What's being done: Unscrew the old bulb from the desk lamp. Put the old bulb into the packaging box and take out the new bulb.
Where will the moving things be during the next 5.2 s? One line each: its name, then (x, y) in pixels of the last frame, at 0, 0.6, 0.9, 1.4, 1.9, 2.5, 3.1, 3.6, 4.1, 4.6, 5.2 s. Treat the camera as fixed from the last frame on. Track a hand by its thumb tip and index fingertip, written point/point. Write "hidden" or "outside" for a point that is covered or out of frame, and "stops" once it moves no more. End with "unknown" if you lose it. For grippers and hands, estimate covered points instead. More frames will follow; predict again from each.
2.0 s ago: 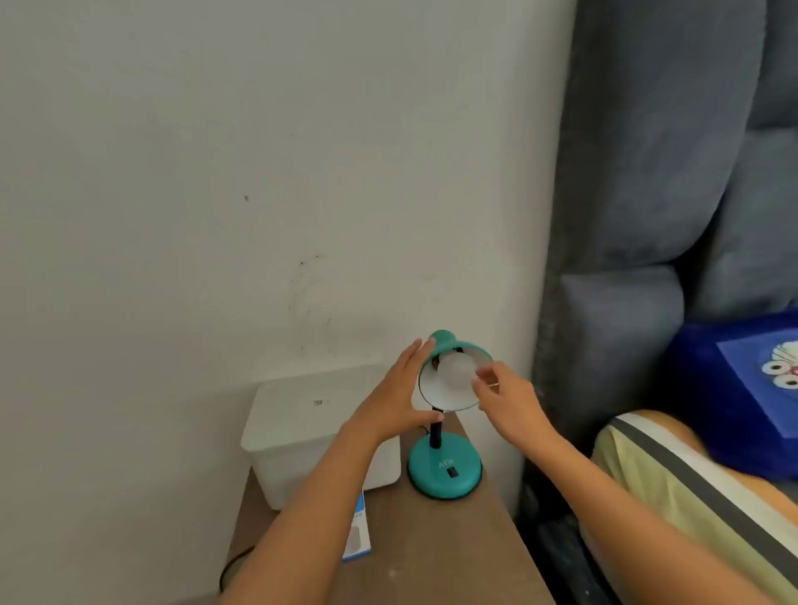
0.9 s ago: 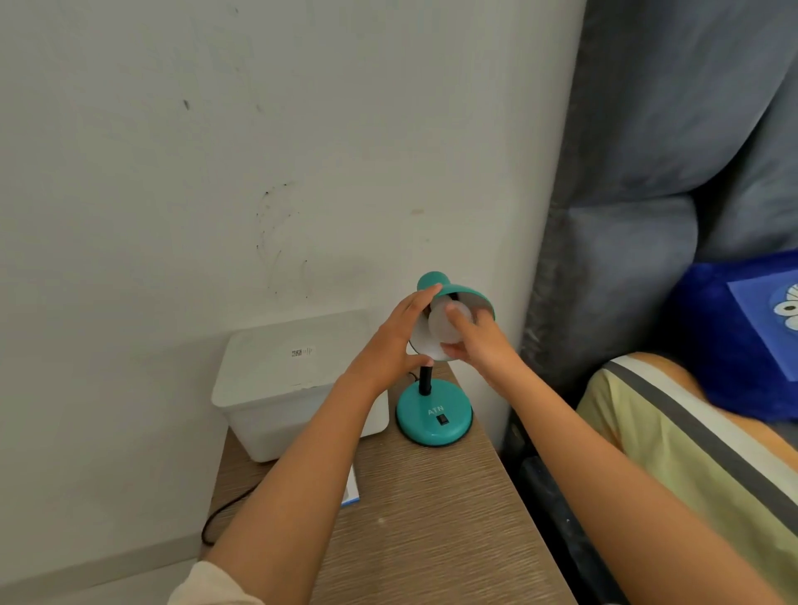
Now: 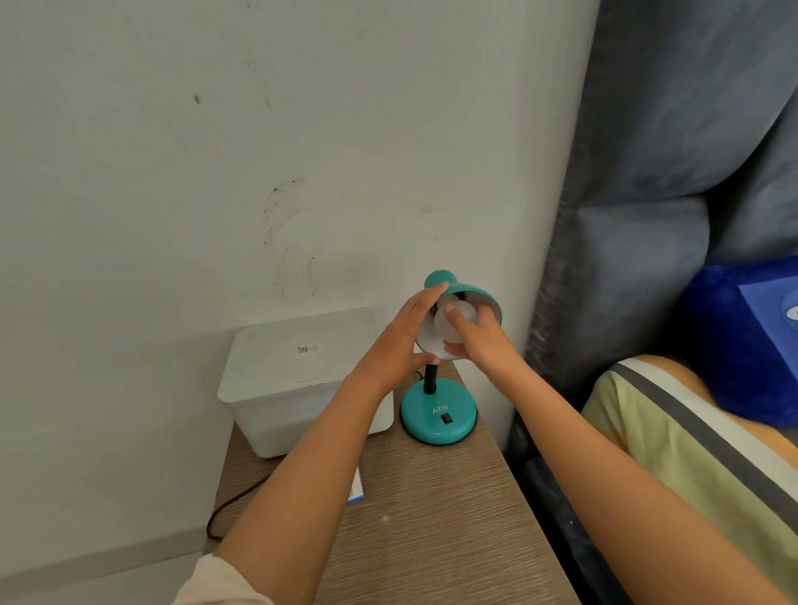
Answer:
white light bulb: (455, 319) (458, 319) (458, 317) (453, 316) (459, 320) (442, 454) (394, 460) (376, 491) stops
blue and white bulb packaging box: (357, 486) (357, 486) (357, 486) (357, 486) (357, 486) (357, 486) (322, 459) (323, 471) (320, 475) (323, 477) (328, 481)
left hand: (440, 358)/(445, 285) (440, 359)/(445, 285) (442, 359)/(447, 283) (440, 358)/(442, 284) (439, 355)/(442, 282) (364, 430)/(326, 395) (360, 467)/(307, 421) (362, 480)/(311, 432) stops
right hand: (444, 304)/(461, 294) (444, 302)/(465, 292) (446, 304)/(467, 289) (439, 306)/(461, 290) (444, 321)/(461, 309) (428, 454)/(444, 428) (385, 470)/(406, 438) (333, 464)/(324, 434) (329, 432)/(325, 426) (347, 412)/(349, 413) (313, 461)/(312, 438)

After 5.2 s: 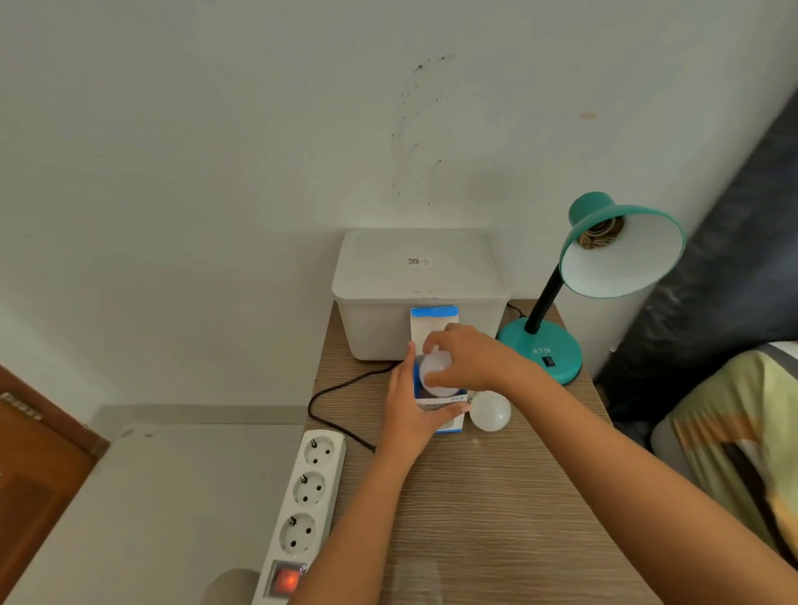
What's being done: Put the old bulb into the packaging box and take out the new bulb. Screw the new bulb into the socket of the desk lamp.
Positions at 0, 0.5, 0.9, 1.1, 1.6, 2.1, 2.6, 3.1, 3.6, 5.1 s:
white light bulb: (438, 372) (446, 370) (456, 383) (455, 382) (493, 356) (499, 373) (490, 379) (488, 376) (562, 363) (617, 245)
blue and white bulb packaging box: (439, 394) (441, 395) (426, 402) (421, 406) (444, 414) (456, 419) (447, 411) (444, 408) (478, 425) (478, 425)
left hand: (469, 406)/(412, 344) (464, 406)/(413, 342) (450, 417)/(400, 348) (438, 423)/(390, 355) (457, 434)/(422, 357) (466, 445)/(427, 374) (457, 431)/(428, 365) (457, 429)/(425, 364) (502, 407)/(453, 322) (581, 292)/(610, 206)
right hand: (424, 372)/(419, 350) (435, 365)/(441, 351) (438, 392)/(458, 376) (437, 385)/(443, 364) (469, 346)/(481, 336) (475, 376)/(489, 353) (467, 387)/(484, 359) (468, 383)/(482, 358) (535, 358)/(552, 332) (621, 233)/(617, 247)

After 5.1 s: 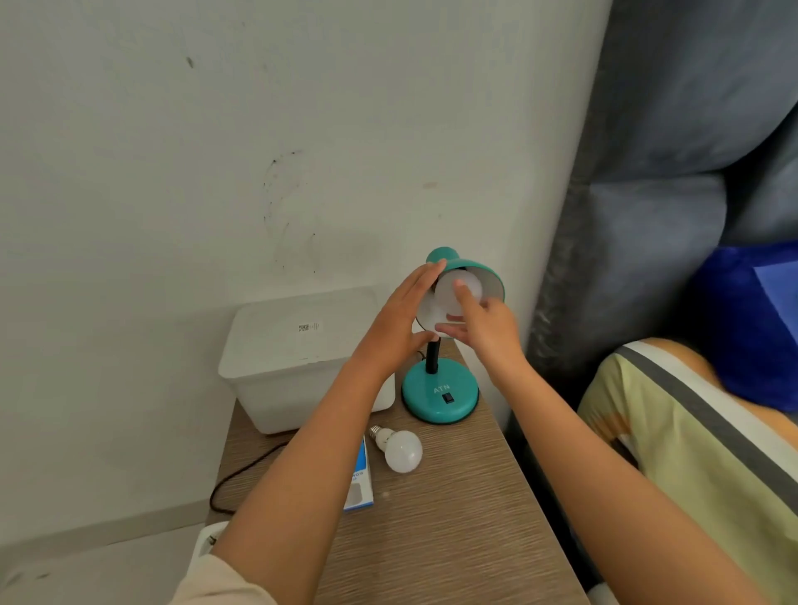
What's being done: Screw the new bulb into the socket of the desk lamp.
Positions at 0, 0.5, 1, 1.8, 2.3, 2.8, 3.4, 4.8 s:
right hand: (452, 283)/(461, 292) (451, 282)/(466, 288) (451, 285)/(471, 281) (442, 292)/(466, 279) (445, 289)/(472, 276) (447, 287)/(470, 280) (441, 295)/(468, 275) (440, 300)/(468, 267)

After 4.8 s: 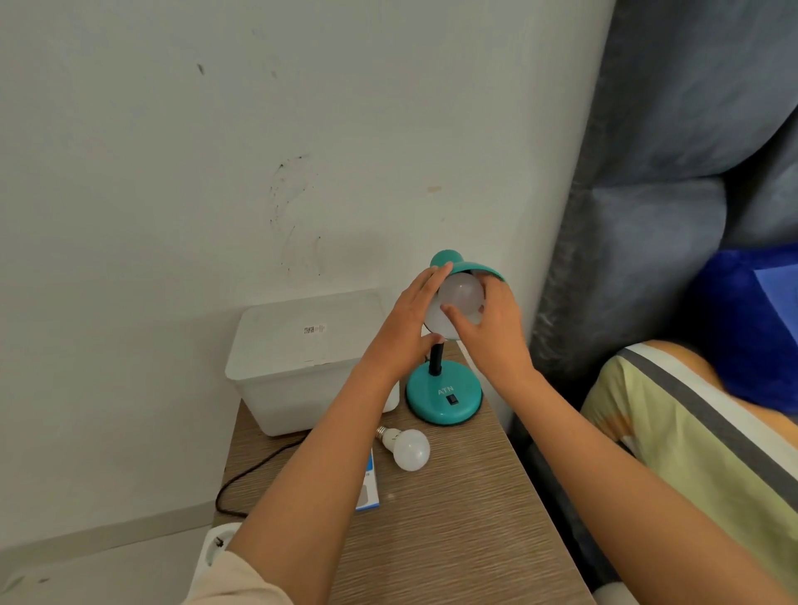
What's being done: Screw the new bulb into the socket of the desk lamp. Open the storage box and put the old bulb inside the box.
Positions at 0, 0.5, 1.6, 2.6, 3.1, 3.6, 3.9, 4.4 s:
white storage box lid: (314, 332) (314, 332) (309, 329) (307, 307) (282, 289) (309, 432) outside outside
left hand: (445, 337)/(447, 264) (442, 339)/(449, 262) (271, 373)/(243, 349) (262, 322)/(238, 309) (237, 318)/(204, 294) (235, 531)/(190, 440) outside outside
right hand: (447, 302)/(473, 269) (461, 304)/(476, 272) (356, 358)/(374, 332) (346, 309)/(383, 286) (326, 307)/(372, 271) (380, 478)/(428, 387) outside/(541, 597) outside/(522, 595)

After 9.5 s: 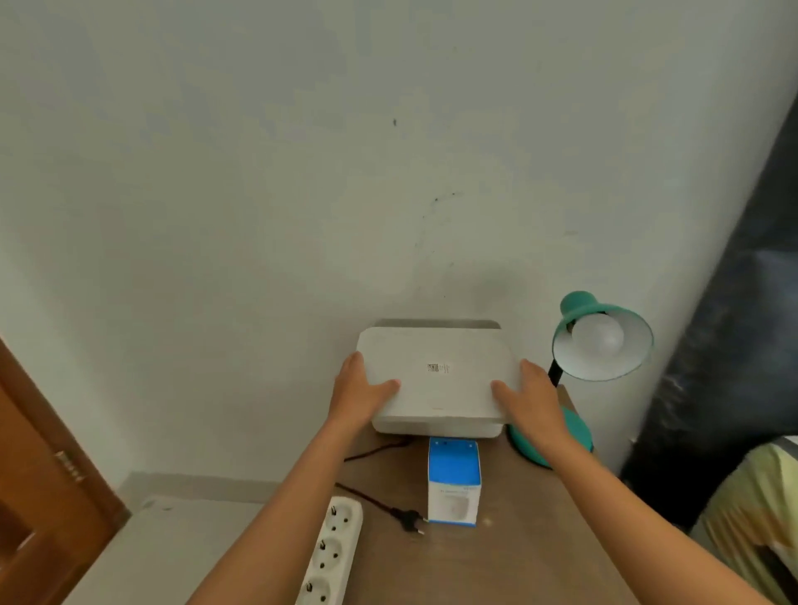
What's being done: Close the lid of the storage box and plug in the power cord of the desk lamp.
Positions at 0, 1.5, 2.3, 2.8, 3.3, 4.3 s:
white storage box lid: (439, 371) (436, 344) stops
black power plug with cord: (409, 519) (409, 519) (409, 519) (409, 519) (393, 507) (335, 506)
left hand: (397, 380)/(373, 362) (398, 341)/(375, 330) (372, 358)/(353, 347) (360, 540)/(338, 514) (354, 550)/(335, 524) (352, 548)/(334, 512)
right hand: (495, 382)/(508, 380) (477, 346)/(497, 342) (452, 364)/(469, 341) (389, 502)/(392, 474) (389, 507)/(379, 493) (337, 494)/(339, 483)

